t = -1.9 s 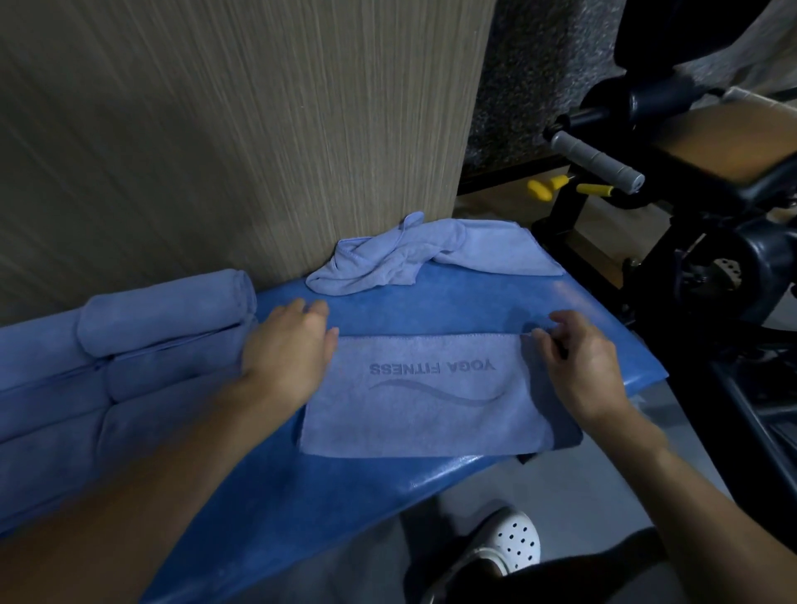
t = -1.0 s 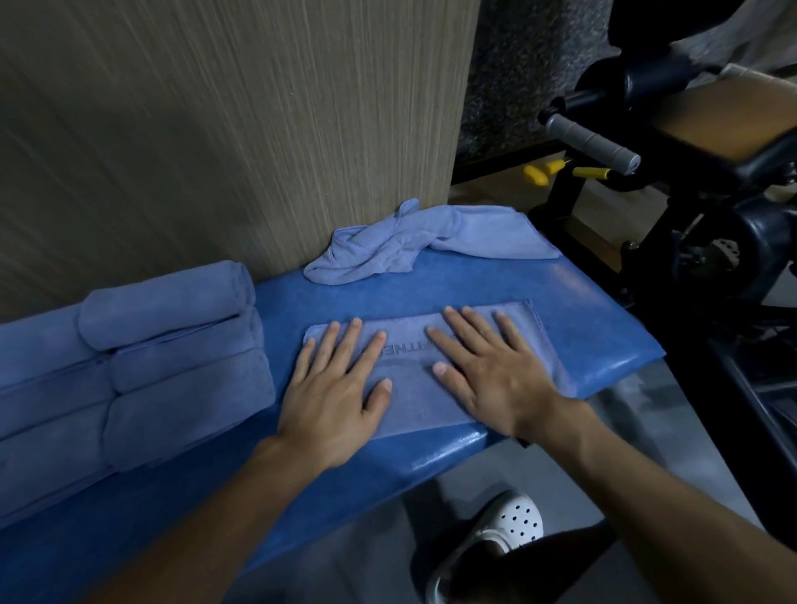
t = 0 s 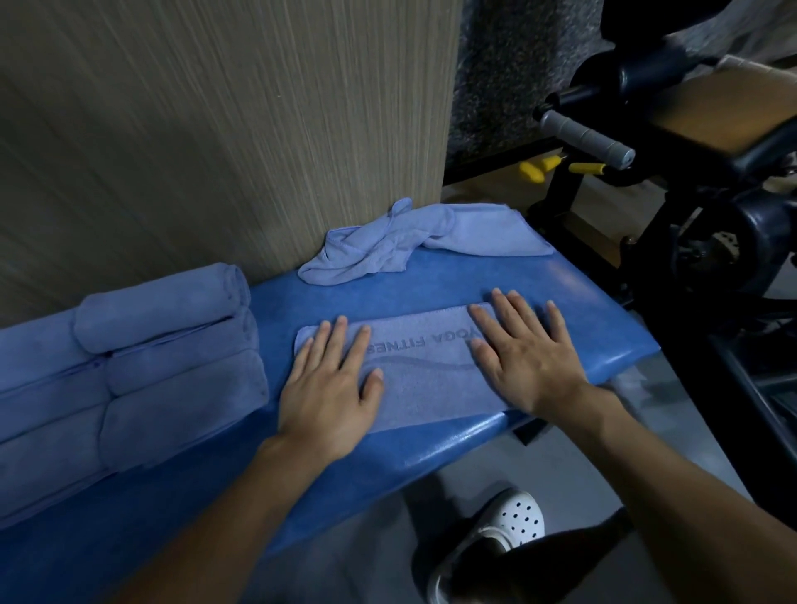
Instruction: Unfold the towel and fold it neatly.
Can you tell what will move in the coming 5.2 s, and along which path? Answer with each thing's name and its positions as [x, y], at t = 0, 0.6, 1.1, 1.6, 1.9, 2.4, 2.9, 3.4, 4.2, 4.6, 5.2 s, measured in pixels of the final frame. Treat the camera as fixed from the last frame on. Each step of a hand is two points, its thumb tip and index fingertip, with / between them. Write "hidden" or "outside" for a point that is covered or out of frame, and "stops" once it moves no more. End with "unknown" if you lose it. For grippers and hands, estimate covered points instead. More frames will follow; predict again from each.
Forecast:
blue towel with Yoga Fitness logo: [421, 366] [418, 367] [418, 366] [421, 367] [408, 394] [404, 406] [402, 399] [402, 386] [408, 394] stops
left hand: [373, 370]/[361, 322] [374, 373]/[360, 320] [446, 372]/[443, 323] [391, 368]/[390, 319] [386, 369]/[367, 356] [392, 378]/[378, 365] [378, 316]/[354, 321] [362, 294]/[358, 285] [353, 337]/[376, 322] [352, 334]/[373, 317] [377, 339]/[372, 303]
right hand: [477, 334]/[477, 303] [455, 346]/[455, 317] [476, 339]/[485, 321] [486, 343]/[501, 337] [450, 358]/[454, 341] [437, 345]/[418, 319] [437, 320]/[461, 319] [446, 304]/[450, 295] [469, 338]/[449, 327] [465, 336]/[449, 326] [442, 333]/[457, 281]

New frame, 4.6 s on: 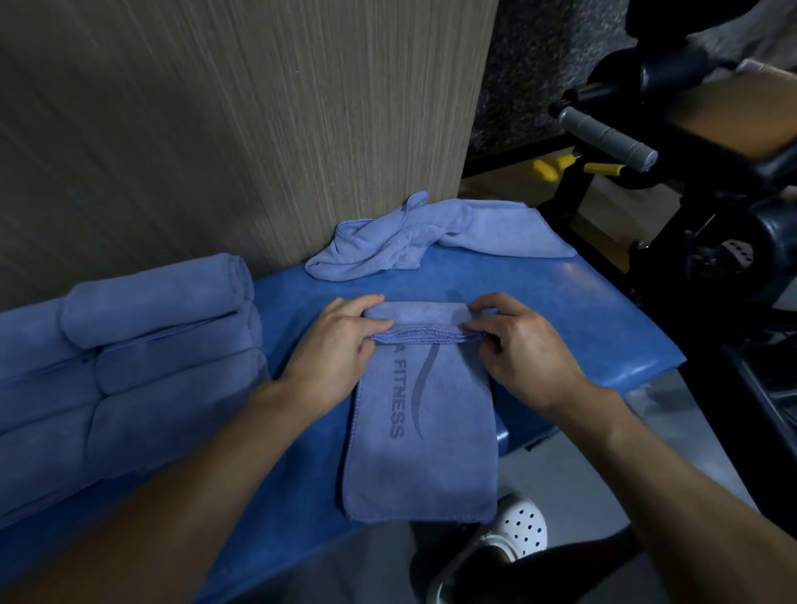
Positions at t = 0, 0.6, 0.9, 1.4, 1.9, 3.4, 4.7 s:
blue towel with Yoga Fitness logo: [421, 401] [423, 401] [423, 399] [423, 414] [425, 409] [430, 369] [4, 409]
left hand: [364, 335]/[386, 317] [390, 340]/[384, 302] [388, 343]/[392, 296] [394, 389]/[397, 355] [400, 373]/[397, 329] [400, 398]/[370, 325] outside
right hand: [485, 340]/[467, 330] [460, 336]/[476, 282] [459, 345]/[468, 299] [453, 391]/[471, 366] [463, 382]/[466, 327] [468, 387]/[484, 340] [16, 390]/[70, 410]

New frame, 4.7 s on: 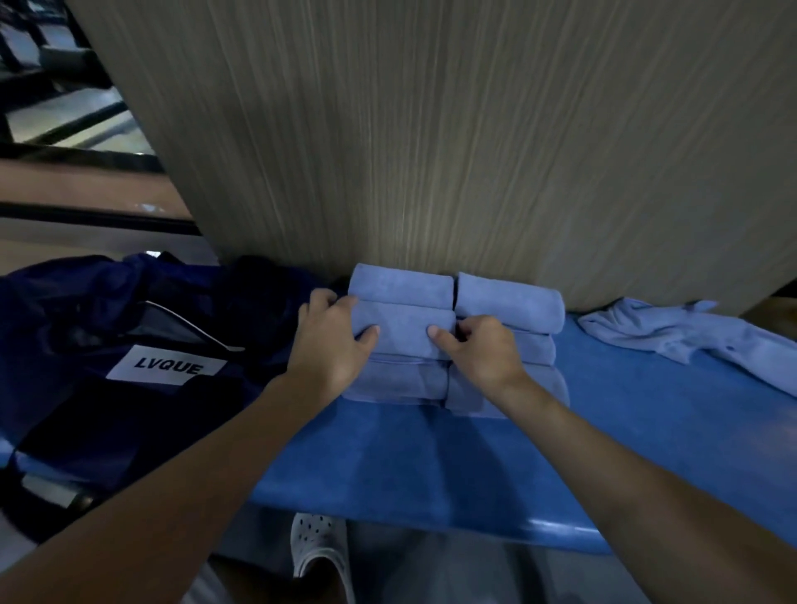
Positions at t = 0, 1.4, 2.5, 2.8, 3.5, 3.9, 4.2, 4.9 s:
blue towel with Yoga Fitness logo: [401, 330] [370, 323] stops
plain blue towel: [691, 336] [747, 388] [763, 377] [722, 402] [671, 460] [681, 452] [739, 389] [744, 394]
left hand: [374, 328]/[358, 313] [635, 390]/[655, 381] [750, 292]/[777, 298] [717, 296]/[734, 306] [641, 408]/[628, 414] [670, 349]/[656, 363] [759, 242]/[761, 251] [767, 224]/outside
right hand: [431, 325]/[462, 353] [697, 376]/[693, 387] outside outside outside outside outside outside

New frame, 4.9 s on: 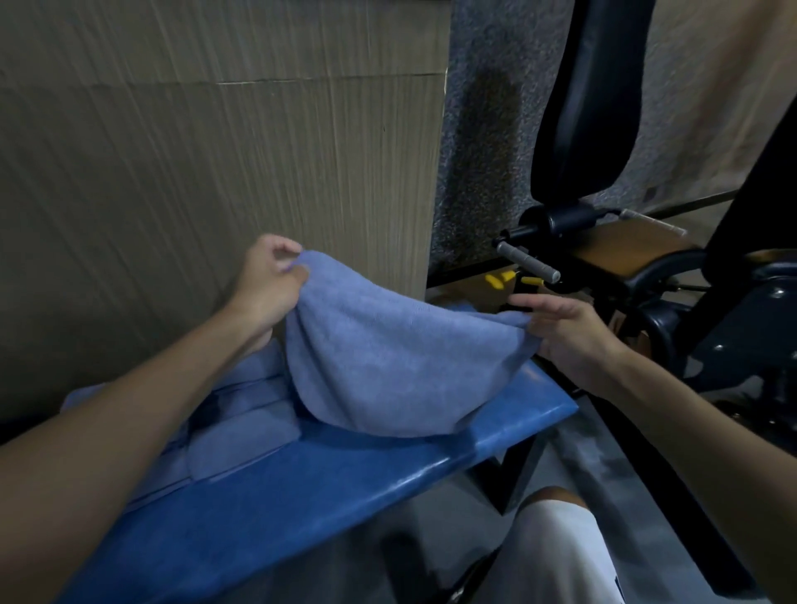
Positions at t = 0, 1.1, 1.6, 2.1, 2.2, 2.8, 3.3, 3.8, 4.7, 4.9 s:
plain blue towel: [401, 359] [396, 351] [414, 321] [418, 301] [418, 270] [416, 398] [420, 417] [420, 434] stops
left hand: [301, 266]/[304, 249] [273, 264]/[282, 235] [273, 248]/[278, 248] [308, 229]/[310, 226] [304, 209]/[306, 204] [328, 418]/[329, 432] [382, 437]/[393, 431] [369, 364]/[364, 368] [358, 360]/[349, 367] [358, 365]/[346, 375]
right hand: [526, 326]/[509, 305] [518, 291]/[518, 272] [557, 256]/[559, 267] [547, 233]/[543, 238] [550, 220]/[546, 223] [509, 424]/[508, 429] [479, 408]/[476, 406] [491, 363]/[510, 346] [486, 357]/[489, 360] [485, 361]/[496, 371]

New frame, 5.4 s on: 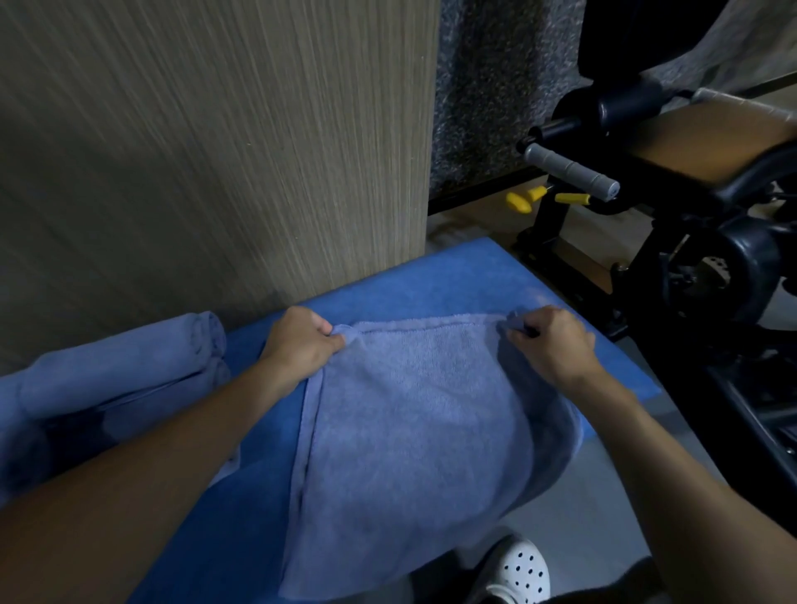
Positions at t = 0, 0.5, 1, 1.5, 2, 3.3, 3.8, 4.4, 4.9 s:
plain blue towel: [426, 442] [423, 426] [447, 395] [474, 375] [498, 397] [487, 378] [440, 235] [429, 451] [433, 404]
left hand: [343, 337]/[327, 352] [316, 294]/[315, 306] [192, 213]/[219, 229] [80, 168]/[30, 137] [74, 171]/[90, 148] outside/[5, 123] [117, 60]/[137, 56] [255, 469]/[265, 467] [296, 349]/[307, 350]
right hand: [513, 326]/[535, 347] [545, 299]/[549, 301] [730, 236]/[765, 249] outside outside outside outside [629, 497]/[643, 488] [563, 340]/[571, 355]

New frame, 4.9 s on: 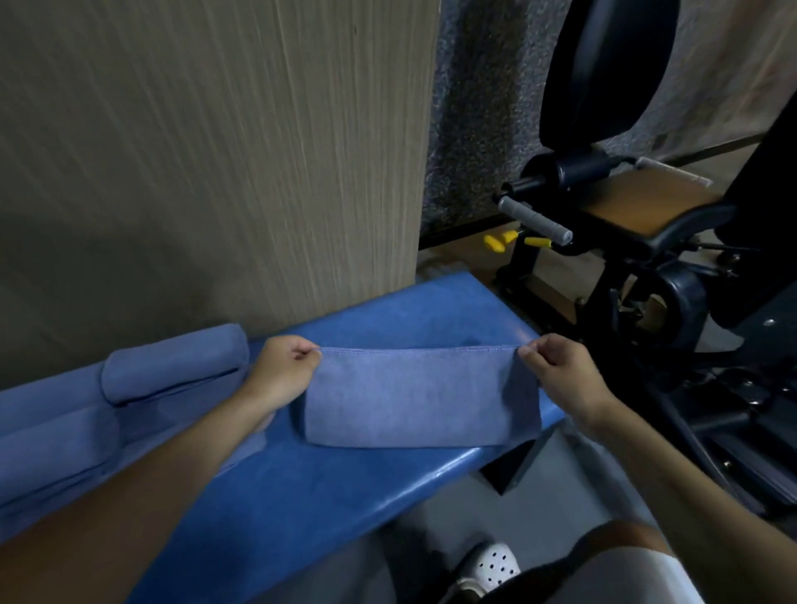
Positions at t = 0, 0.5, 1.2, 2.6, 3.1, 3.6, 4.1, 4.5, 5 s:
plain blue towel: [421, 396] [416, 393] [420, 393] [423, 397] [425, 399] [430, 394] [419, 391] [418, 403] [410, 423]
left hand: [315, 352]/[323, 353] [329, 347]/[329, 355] [387, 390]/[391, 360] [393, 395]/[396, 356] [398, 355]/[400, 345] [399, 340]/[395, 343] [396, 381]/[396, 346] [395, 395]/[389, 377] [392, 402]/[400, 365]
right hand: [519, 348]/[524, 360] [503, 350]/[506, 356] [452, 391]/[454, 370] [465, 390]/[475, 372] [468, 357]/[468, 356] [475, 346]/[478, 352] [453, 375]/[455, 358] [447, 406]/[453, 377] [416, 410]/[421, 398]

